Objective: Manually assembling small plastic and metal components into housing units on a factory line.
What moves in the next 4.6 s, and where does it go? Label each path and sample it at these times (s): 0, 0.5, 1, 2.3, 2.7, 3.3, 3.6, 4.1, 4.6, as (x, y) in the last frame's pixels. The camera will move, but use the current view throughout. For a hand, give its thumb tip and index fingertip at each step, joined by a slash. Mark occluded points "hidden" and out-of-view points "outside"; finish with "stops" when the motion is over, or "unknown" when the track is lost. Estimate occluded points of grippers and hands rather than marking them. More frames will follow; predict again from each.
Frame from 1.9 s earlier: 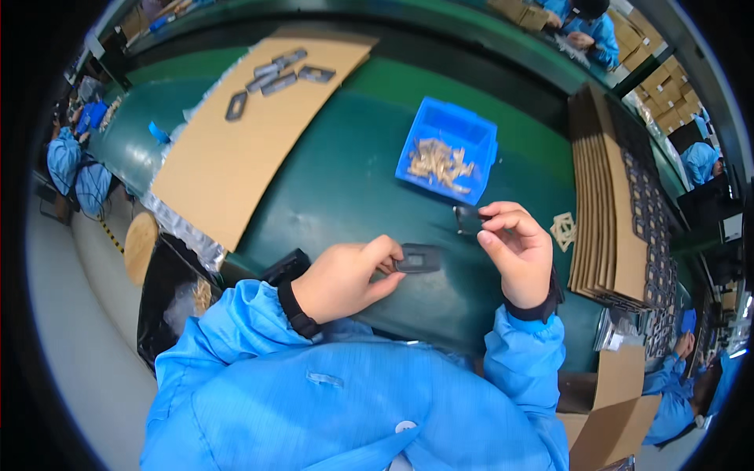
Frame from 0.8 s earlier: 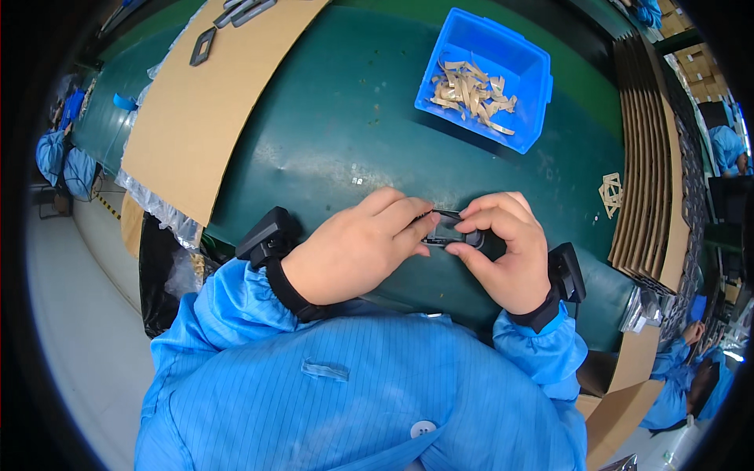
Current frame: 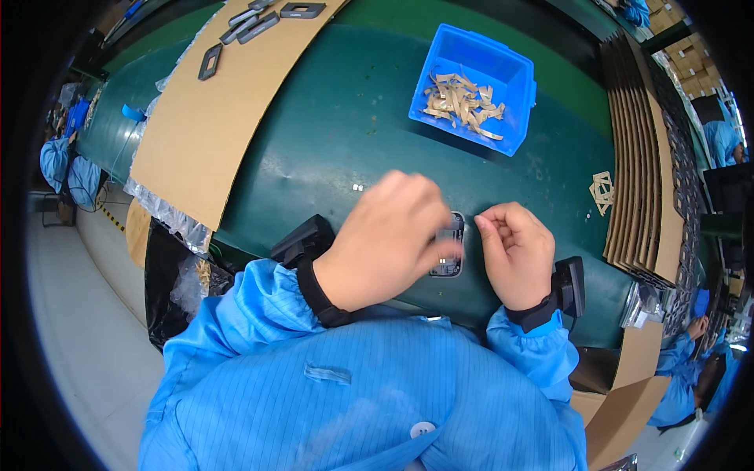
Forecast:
dark grey plastic housing: (448, 245) (445, 249) (446, 249) (447, 229) (472, 220) (512, 205) (569, 162) (542, 168) (539, 152)
left hand: (448, 243)/(442, 224) (424, 222)/(422, 213) (432, 226)/(424, 209) (443, 338)/(446, 327) (470, 303)/(471, 288) (483, 245)/(541, 153) (542, 182)/(564, 109) (517, 146)/(528, 133) (510, 129)/(513, 116)
right hand: (481, 218)/(486, 221) (471, 229)/(478, 235) (462, 231)/(475, 238) (357, 348)/(336, 298) (414, 307)/(466, 168) (552, 169)/(532, 141) (594, 148)/(592, 131) (557, 165)/(552, 149) (536, 178)/(548, 157)

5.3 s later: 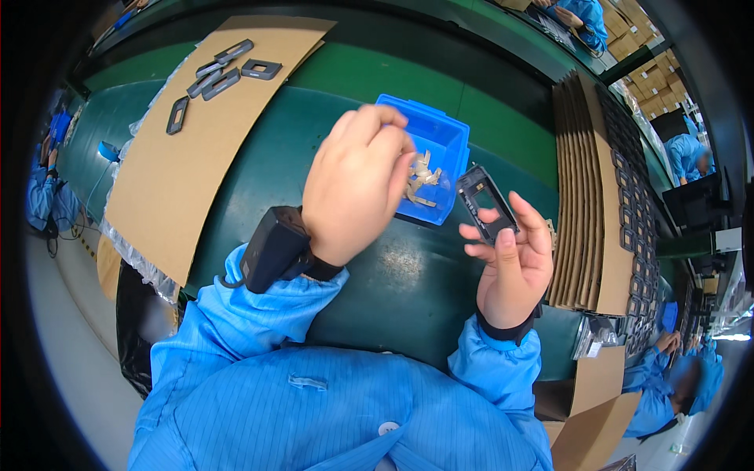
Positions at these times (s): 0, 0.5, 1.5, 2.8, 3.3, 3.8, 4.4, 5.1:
dark grey plastic housing: (488, 206) (463, 245) (474, 256) (460, 235) (467, 215) (484, 246) (486, 227) (464, 239)
left hand: (393, 153)/(401, 146) (466, 251)/(491, 219) (452, 249)/(472, 233) (448, 214)/(459, 200) (446, 215)/(455, 202) (464, 241)/(459, 235) (408, 151)/(404, 142) (459, 237)/(477, 206)
right hand: (498, 229)/(507, 196) (487, 250)/(480, 234) (504, 247)/(486, 225) (484, 230)/(477, 213) (452, 243)/(474, 193) (469, 247)/(483, 209) (484, 242)/(496, 212) (489, 231)/(484, 222)

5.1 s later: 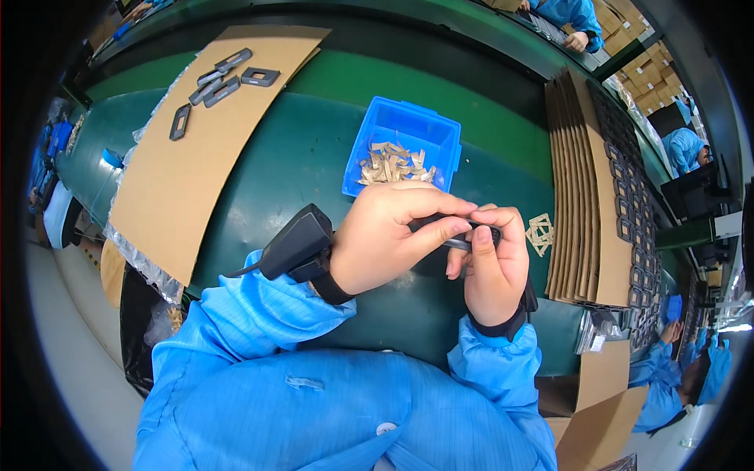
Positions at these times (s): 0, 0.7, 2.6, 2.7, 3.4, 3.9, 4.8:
dark grey plastic housing: (180, 121) (180, 121) (180, 121) (180, 121) (293, 220) (418, 274) (418, 274)
left hand: (452, 231)/(468, 200) (447, 233)/(450, 218) (173, 160)/(161, 138) (175, 156)/(160, 135) (270, 234)/(271, 227) (414, 252)/(421, 244) (435, 281)/(439, 270)
right hand: (481, 224)/(476, 215) (494, 215)/(472, 215) (587, 292)/(588, 285) (573, 292)/(572, 283) (522, 236)/(527, 213) (509, 236)/(518, 210) (529, 235)/(534, 217)

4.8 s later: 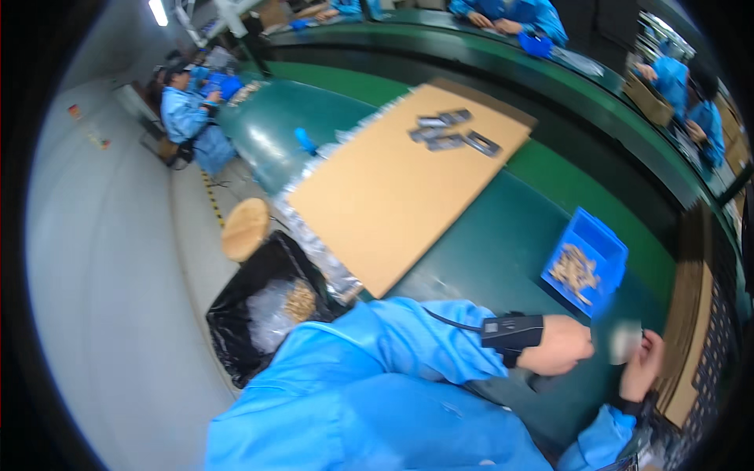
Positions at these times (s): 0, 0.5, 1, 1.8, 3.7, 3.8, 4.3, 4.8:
thin black adhesive frame with tan backing: hidden hidden (620, 344) (608, 305) (584, 329) (584, 325) (595, 327) (590, 326)
left hand: (564, 362)/(570, 354) (566, 351)/(570, 331) (590, 346)/(602, 329) (592, 320)/(593, 318) (582, 311)/(588, 306) (583, 317)/(586, 310) (582, 320)/(598, 312) (578, 316)/(591, 310)
right hand: (635, 347)/(645, 331) (638, 341)/(650, 326) (627, 339)/(637, 332) (599, 327)/(609, 315) (595, 322)/(595, 312) (594, 323)/(596, 311) (598, 324)/(607, 315) (593, 325)/(602, 321)

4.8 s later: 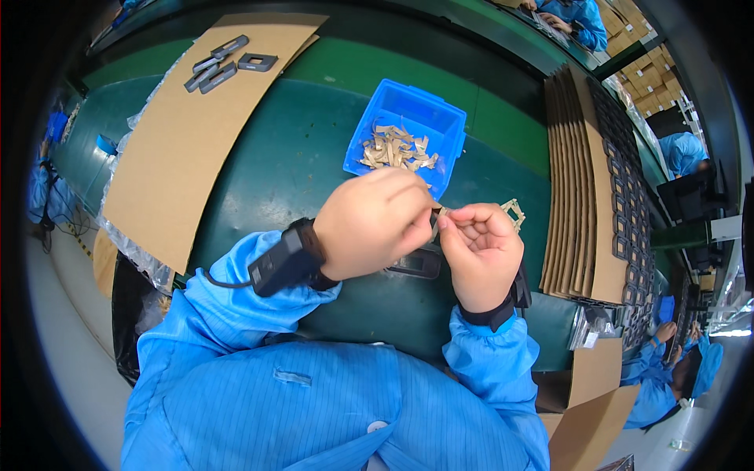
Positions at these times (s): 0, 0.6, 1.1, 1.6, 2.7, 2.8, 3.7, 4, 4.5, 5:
thin black adhesive frame with tan backing: (438, 224) (477, 190) (464, 190) (430, 235) (431, 293) (434, 269) (415, 260) (415, 258) hidden hidden
tan backing paper strip: (439, 207) (392, 212) (401, 130) hidden hidden hidden hidden hidden hidden hidden
left hand: (417, 215)/(430, 204) (380, 224)/(382, 216) (384, 150)/(391, 140) (404, 245)/(409, 223) (387, 293)/(395, 288) (385, 280)/(400, 266) (384, 278)/(398, 250) (382, 273)/(399, 257) (407, 284)/(404, 268) (389, 245)/(383, 241)
right hand: (443, 222)/(453, 213) (497, 192)/(507, 189) (482, 191)/(493, 184) (442, 238)/(438, 227) (430, 318)/(442, 287) (436, 289)/(448, 266) (424, 277)/(432, 256) (426, 276)/(432, 252) (436, 260)/(440, 259) (418, 245)/(426, 257)

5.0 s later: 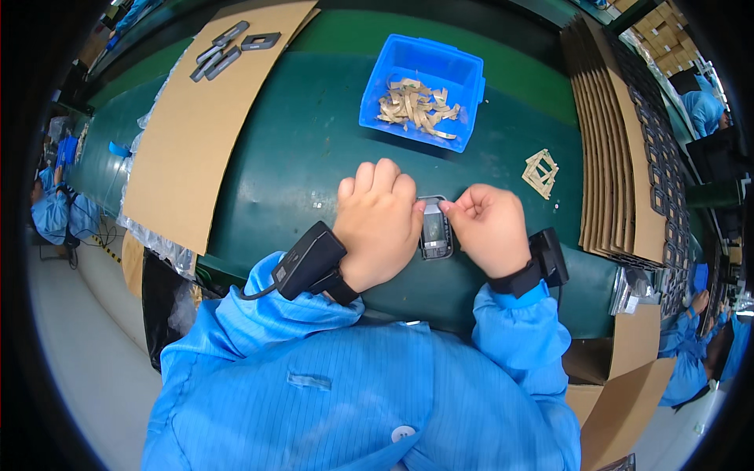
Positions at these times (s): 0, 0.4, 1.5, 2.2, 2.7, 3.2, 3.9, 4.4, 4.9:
dark grey plastic housing: (435, 227) (433, 223) (468, 134) (493, 127) (475, 160) (497, 174) (486, 171) (478, 152) (468, 157)
left hand: (415, 204)/(408, 200) (421, 216)/(412, 203) (443, 118)/(440, 108) (392, 89)/(397, 79) (472, 162)/(487, 128) (478, 182)/(495, 147) (470, 163)/(476, 145) (460, 137)/(457, 121) (463, 145)/(471, 123)
right hand: (446, 203)/(456, 215) (448, 200)/(455, 203) (468, 165)/(474, 129) (501, 145)/(510, 111) (501, 155)/(494, 145) (499, 184)/(501, 163) (533, 154)/(496, 136) (472, 151)/(478, 119) (492, 150)/(492, 132)

